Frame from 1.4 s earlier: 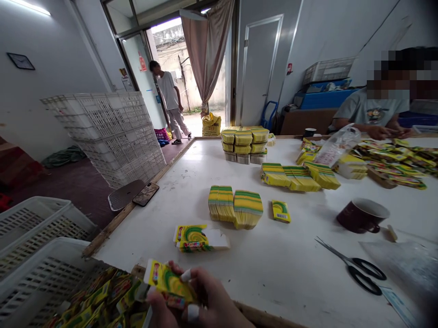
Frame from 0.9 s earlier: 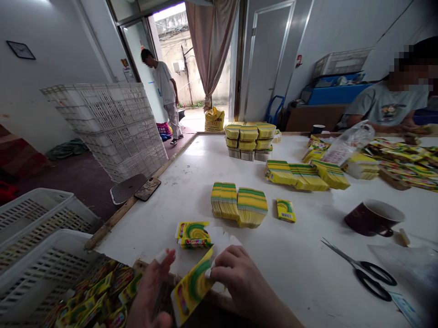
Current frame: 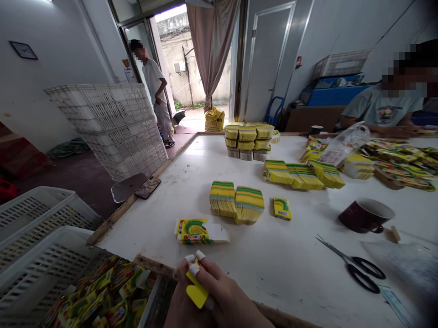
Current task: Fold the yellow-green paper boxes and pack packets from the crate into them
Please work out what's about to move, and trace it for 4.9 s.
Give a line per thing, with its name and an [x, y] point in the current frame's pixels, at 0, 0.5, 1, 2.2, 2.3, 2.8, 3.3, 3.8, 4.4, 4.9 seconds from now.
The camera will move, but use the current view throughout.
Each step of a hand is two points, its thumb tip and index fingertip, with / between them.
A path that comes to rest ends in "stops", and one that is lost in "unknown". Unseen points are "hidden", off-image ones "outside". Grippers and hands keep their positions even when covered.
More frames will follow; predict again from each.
yellow-green paper box: [196, 284] [200, 284] [121, 287] hidden hidden hidden hidden hidden hidden hidden
yellow-green paper box: [195, 230] [195, 230] [195, 230] [184, 267] [194, 266] [203, 283] [210, 291] [200, 289] [153, 275] hidden
left hand: [213, 289]/[194, 260] [208, 290]/[195, 258] [117, 290]/[130, 263] [170, 279]/[182, 259] [183, 274]/[183, 261] [212, 309]/[197, 256] [214, 299]/[206, 271] [202, 300]/[197, 267] [157, 278]/[152, 259] [147, 273]/[167, 258]
right hand: [199, 293]/[187, 269] [218, 291]/[202, 287] [211, 260]/[210, 238] [193, 301]/[192, 274] [200, 285]/[197, 274] [213, 286]/[203, 288] [207, 279]/[199, 255] [215, 297]/[197, 267] [200, 271]/[204, 232] [204, 250]/[201, 228]

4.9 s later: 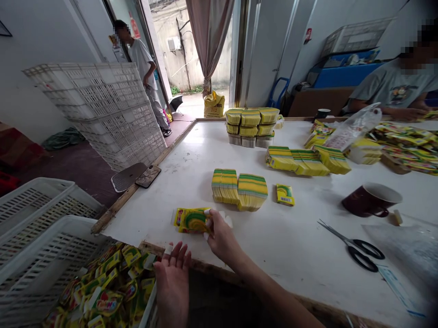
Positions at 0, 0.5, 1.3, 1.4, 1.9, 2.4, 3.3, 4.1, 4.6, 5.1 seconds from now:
yellow-green paper box: [193, 220] [188, 257] [223, 280] [222, 280] [213, 265] [211, 267] [104, 306] stops
yellow-green paper box: hidden [198, 217] [198, 217] [198, 217] [198, 217] [198, 217] [177, 269] [207, 268] [213, 272] [206, 269]
left hand: [153, 258]/[171, 243] [170, 271]/[189, 247] [233, 296]/[217, 252] [227, 296]/[218, 258] [213, 280]/[202, 250] [216, 284]/[203, 249] [163, 265]/[177, 247] [220, 296]/[203, 242] [219, 278]/[204, 249] [218, 274]/[202, 247]
right hand: [208, 235]/[204, 215] [199, 278]/[199, 260] [220, 258]/[217, 237] [217, 260]/[210, 243] [225, 264]/[211, 249] [219, 281]/[212, 262] [197, 296]/[194, 252] [218, 274]/[210, 277] [213, 250]/[207, 244] [217, 272]/[198, 252]

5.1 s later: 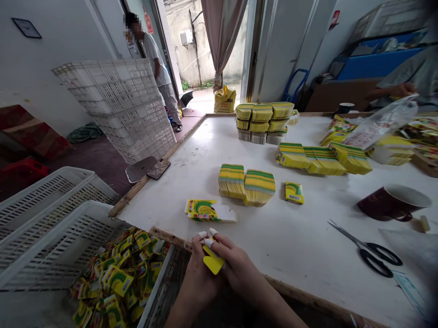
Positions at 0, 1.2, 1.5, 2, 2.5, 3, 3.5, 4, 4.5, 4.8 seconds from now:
yellow-green paper box: [211, 255] [105, 266] stops
yellow-green paper box: [203, 210] [202, 208] [184, 242] [206, 235] [205, 252] [226, 268] [214, 252] [215, 255] hidden hidden
left hand: [222, 262]/[208, 236] [148, 246]/[166, 237] [169, 241]/[182, 226] [198, 238]/[197, 230] [213, 272]/[196, 224] [233, 278]/[228, 242] [220, 262]/[208, 236] [222, 266]/[210, 237] [145, 255]/[166, 241] [176, 242]/[183, 237]
right hand: [221, 259]/[204, 240] [218, 220]/[211, 206] [204, 261]/[199, 231] [214, 246]/[212, 238] [224, 250]/[218, 255] [224, 252]/[215, 235] [226, 256]/[209, 241] [228, 267]/[214, 253] [217, 216]/[210, 204] [219, 218]/[210, 207]

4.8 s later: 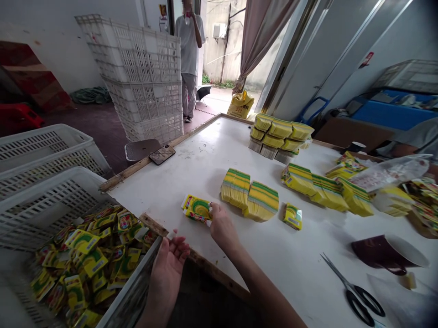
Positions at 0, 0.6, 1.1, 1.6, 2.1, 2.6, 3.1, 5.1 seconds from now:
yellow-green paper box: [198, 208] [181, 236] [188, 248] [205, 256] [224, 278] [214, 258] [207, 255] hidden
left hand: [167, 236]/[175, 233] [166, 245]/[179, 233] [169, 259]/[187, 235] [166, 261]/[180, 217] [226, 290]/[218, 244] [218, 267]/[206, 236] [208, 265]/[200, 234] unknown
right hand: [214, 221]/[207, 208] [192, 260]/[198, 230] [194, 275]/[200, 257] [227, 255]/[219, 257] [226, 261]/[224, 235] [214, 268]/[212, 238] [210, 266]/[202, 248] [210, 232]/[208, 210]

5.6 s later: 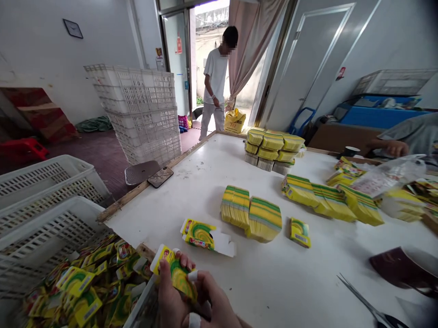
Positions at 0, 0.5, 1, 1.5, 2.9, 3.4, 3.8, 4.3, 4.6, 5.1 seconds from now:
yellow-green paper box: [176, 272] [207, 281] [215, 289] [215, 293] [127, 270] hidden hidden hidden hidden hidden
yellow-green paper box: [201, 233] [201, 233] [201, 233] [201, 233] [201, 233] [196, 240] [177, 283] [205, 291] [205, 291] [211, 302]
left hand: [161, 259]/[181, 260] [185, 286]/[188, 249] [218, 306]/[213, 270] [215, 302]/[212, 272] [128, 278]/[143, 258] [158, 272]/[173, 255] unknown
right hand: [187, 320]/[189, 281] [229, 279]/[222, 281] [227, 281]/[227, 251] [215, 281]/[206, 263] [212, 259]/[216, 233] [210, 263]/[208, 236] [185, 326]/[190, 287] [231, 284]/[221, 287] [229, 288]/[241, 247] [216, 290]/[205, 268]

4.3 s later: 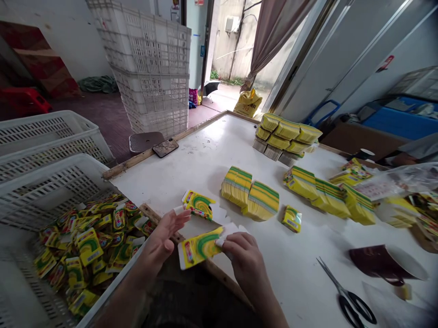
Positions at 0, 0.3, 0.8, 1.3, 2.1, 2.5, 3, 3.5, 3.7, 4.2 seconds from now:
yellow-green paper box: [202, 248] [200, 249] [206, 257] [205, 245] [164, 219] hidden hidden hidden hidden hidden
yellow-green paper box: [200, 204] [200, 204] [200, 204] [200, 204] [200, 204] [199, 204] [187, 225] [189, 242] [184, 240] [209, 238]
left hand: [176, 244]/[186, 210] [210, 263]/[205, 226] [203, 267]/[207, 240] [202, 258]/[199, 230] [166, 236]/[163, 220] [144, 225]/[159, 221] [177, 231]/[181, 224] [174, 251]/[195, 229] [177, 232]/[194, 229] [201, 243]/[202, 231]
right hand: [224, 247]/[215, 248] [222, 249]/[239, 220] [211, 249]/[203, 231] [212, 255]/[207, 235] [209, 232]/[217, 206] [212, 219]/[207, 203] [199, 242]/[204, 221] [192, 257]/[205, 249] [196, 263]/[204, 250] [216, 249]/[216, 245]

